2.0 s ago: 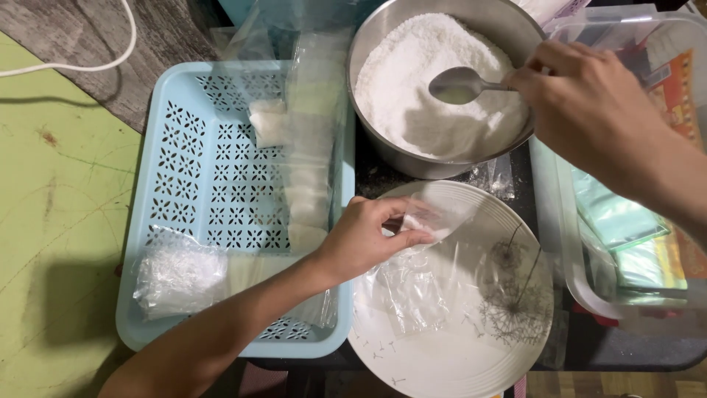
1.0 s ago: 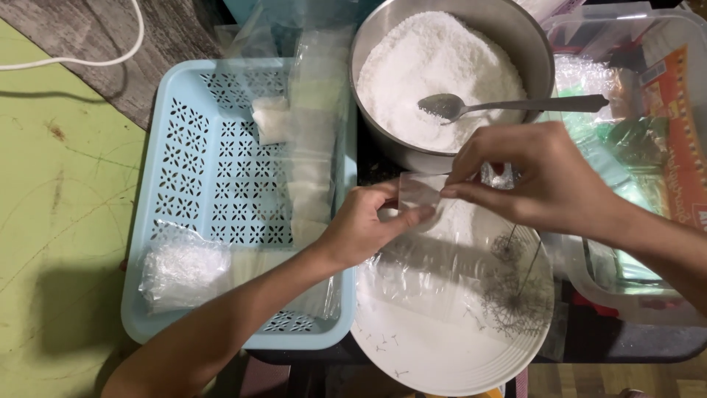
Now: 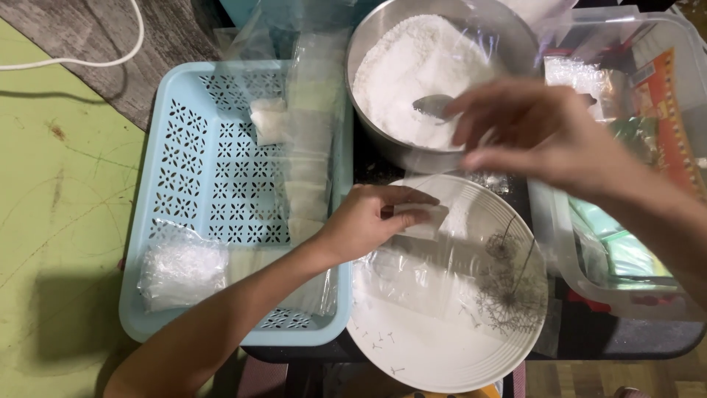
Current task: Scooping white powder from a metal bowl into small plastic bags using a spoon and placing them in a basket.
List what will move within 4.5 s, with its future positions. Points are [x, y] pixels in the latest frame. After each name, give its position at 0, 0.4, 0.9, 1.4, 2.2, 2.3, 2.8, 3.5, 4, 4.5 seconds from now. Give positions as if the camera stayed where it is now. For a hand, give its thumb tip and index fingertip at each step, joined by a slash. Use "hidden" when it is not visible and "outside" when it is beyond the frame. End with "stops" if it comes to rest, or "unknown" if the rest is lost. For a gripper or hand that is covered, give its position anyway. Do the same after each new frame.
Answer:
small clear plastic bag: [431, 201] [433, 196] [433, 206] [441, 178] [234, 117] [251, 116] [266, 134] stops
small clear plastic bag: [420, 276] [420, 276] [420, 276] [420, 276] [420, 276] [420, 276] [420, 276] [420, 276] [421, 258] [425, 230]
left hand: [424, 219]/[437, 200] [428, 234]/[379, 226] [439, 245]/[428, 230] [436, 246]/[421, 218] [403, 203]/[392, 206] [401, 203]/[389, 208] [375, 197]/[402, 193] [398, 212]/[421, 210] [409, 232]/[424, 225] [424, 236]/[419, 189]
right hand: [466, 165]/[448, 125] [467, 129]/[463, 128] [446, 175]/[438, 182] [467, 150]/[449, 152] [229, 68]/[228, 73] [250, 84]/[256, 86] [311, 39]/[340, 39] [434, 248]/[432, 234] [426, 279]/[427, 266] [416, 225]/[415, 216]

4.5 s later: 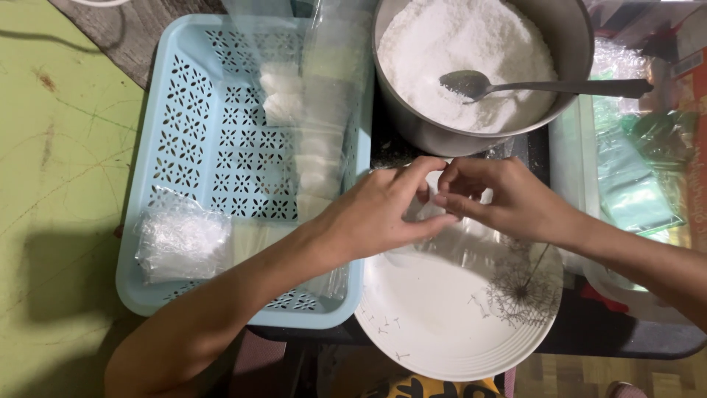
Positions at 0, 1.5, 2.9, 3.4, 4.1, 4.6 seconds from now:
small clear plastic bag: [444, 216] [469, 216] [436, 246] [435, 246] [432, 262] [434, 262]
left hand: [447, 222]/[445, 171] [453, 210]/[455, 216] [456, 212]/[458, 193] [460, 217]/[450, 199] [459, 235]/[454, 218] [461, 231]/[456, 217]
right hand: [437, 209]/[435, 200] [490, 183]/[482, 152] [466, 191]/[478, 161] [467, 198]/[476, 186] [479, 218]/[460, 202] [542, 81]/[544, 70]

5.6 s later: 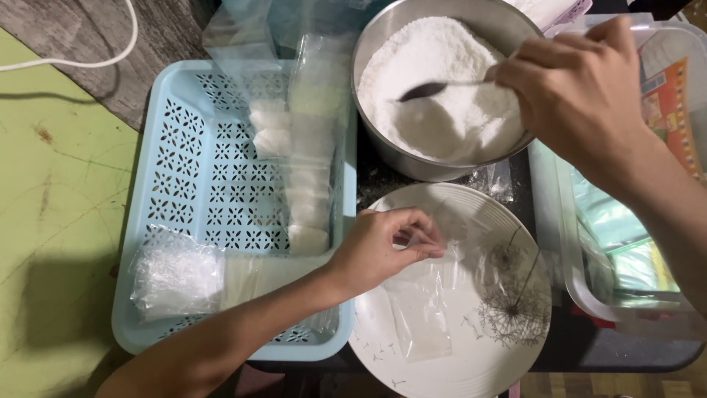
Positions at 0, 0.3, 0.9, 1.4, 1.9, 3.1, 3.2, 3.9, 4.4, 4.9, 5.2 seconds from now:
metal spoon: [475, 83] [446, 104] [511, 89] [503, 114] [500, 113] [519, 132] [528, 145] [497, 182] [492, 186] [506, 109] [502, 112]
small clear plastic bag: [420, 285] [421, 286] [419, 287] [419, 287] [420, 285] [420, 281] [420, 280] [425, 278] [437, 275] [426, 277] [425, 276]
left hand: [443, 256]/[438, 243] [442, 252]/[438, 243] [442, 251]/[439, 242] [440, 252]/[438, 243] [441, 249]/[439, 240] [436, 239]/[434, 229] [437, 240]/[436, 228] [435, 244]/[419, 238] [437, 239]/[442, 220] [440, 251]/[443, 227] [439, 250]/[443, 228]
right hand: [507, 59]/[494, 75] [514, 90]/[463, 98] [557, 68]/[531, 72] [525, 115]/[518, 108] [525, 110]/[515, 100] [537, 133]/[534, 118] [550, 143]/[539, 131] [513, 170]/[518, 165] [542, 159]/[520, 169] [525, 101]/[525, 98] [530, 108]/[524, 99]

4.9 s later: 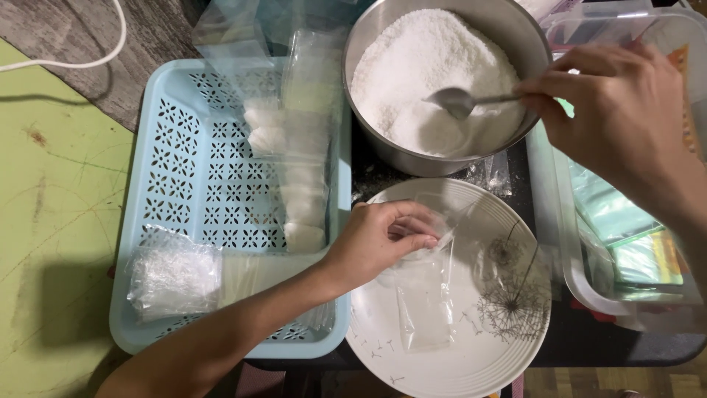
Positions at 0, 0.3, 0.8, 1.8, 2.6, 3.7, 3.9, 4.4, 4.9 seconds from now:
metal spoon: [503, 99] [499, 103] [498, 117] [503, 169] [509, 103] [496, 114] [498, 140] [511, 149] [505, 150]
right hand: [523, 91]/[523, 87] [527, 98]/[522, 88] [525, 110]/[525, 103] [520, 153]/[533, 150] [529, 91]/[549, 88] [524, 109]/[526, 106] [522, 134]/[531, 121] [532, 142]/[536, 135] [522, 142]/[528, 134]

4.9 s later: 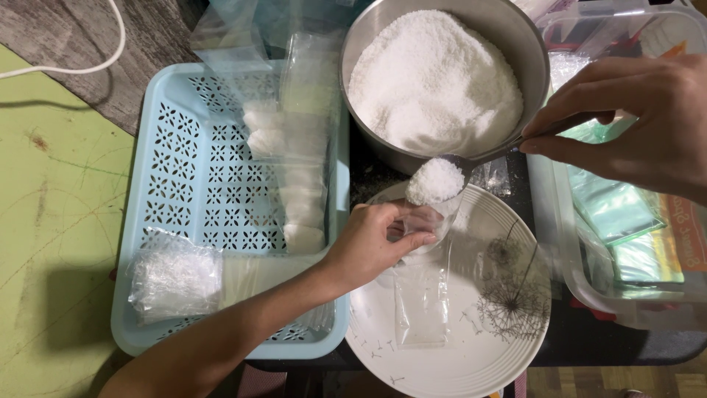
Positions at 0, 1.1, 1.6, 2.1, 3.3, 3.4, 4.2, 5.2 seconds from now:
metal spoon: [504, 149] [514, 82] [502, 113] [502, 116] [502, 109] [501, 109] [482, 111] [505, 130]
right hand: [521, 141]/[527, 133] [532, 68]/[545, 68] [521, 106]/[523, 99] [521, 107]/[528, 94] [522, 109]/[529, 105] [520, 109]/[524, 105] [497, 106]/[503, 100] [529, 124]/[532, 119]

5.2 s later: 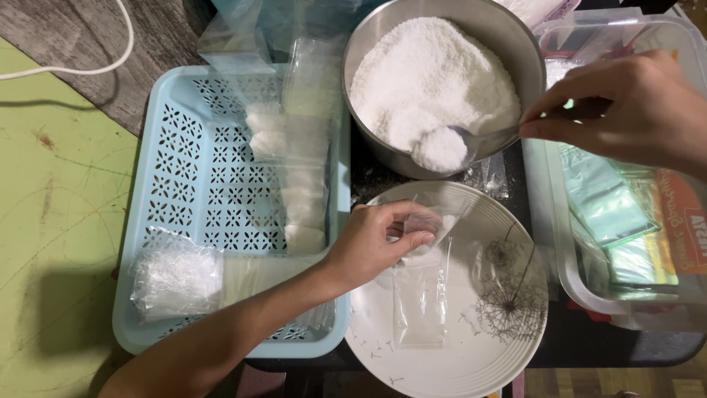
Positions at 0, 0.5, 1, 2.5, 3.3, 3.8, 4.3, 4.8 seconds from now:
metal spoon: [504, 134] [516, 160] [494, 182] [506, 83] stops
small clear plastic bag: [421, 269] [423, 268] [422, 268] [424, 261] [440, 220] [445, 214] [443, 214] [443, 223]
left hand: [433, 238]/[442, 220] [435, 239]/[434, 225] [444, 243]/[440, 220] [431, 226]/[438, 215] [429, 222]/[434, 212] [440, 241]/[447, 235] [438, 247]/[442, 216] [432, 246]/[440, 205]
right hand: [528, 128]/[531, 123] [531, 153]/[542, 146] [507, 170]/[517, 165] [455, 214]/[452, 210] [479, 207]/[461, 152] [484, 176]/[479, 180] [464, 203]/[444, 200] [465, 213]/[448, 204]

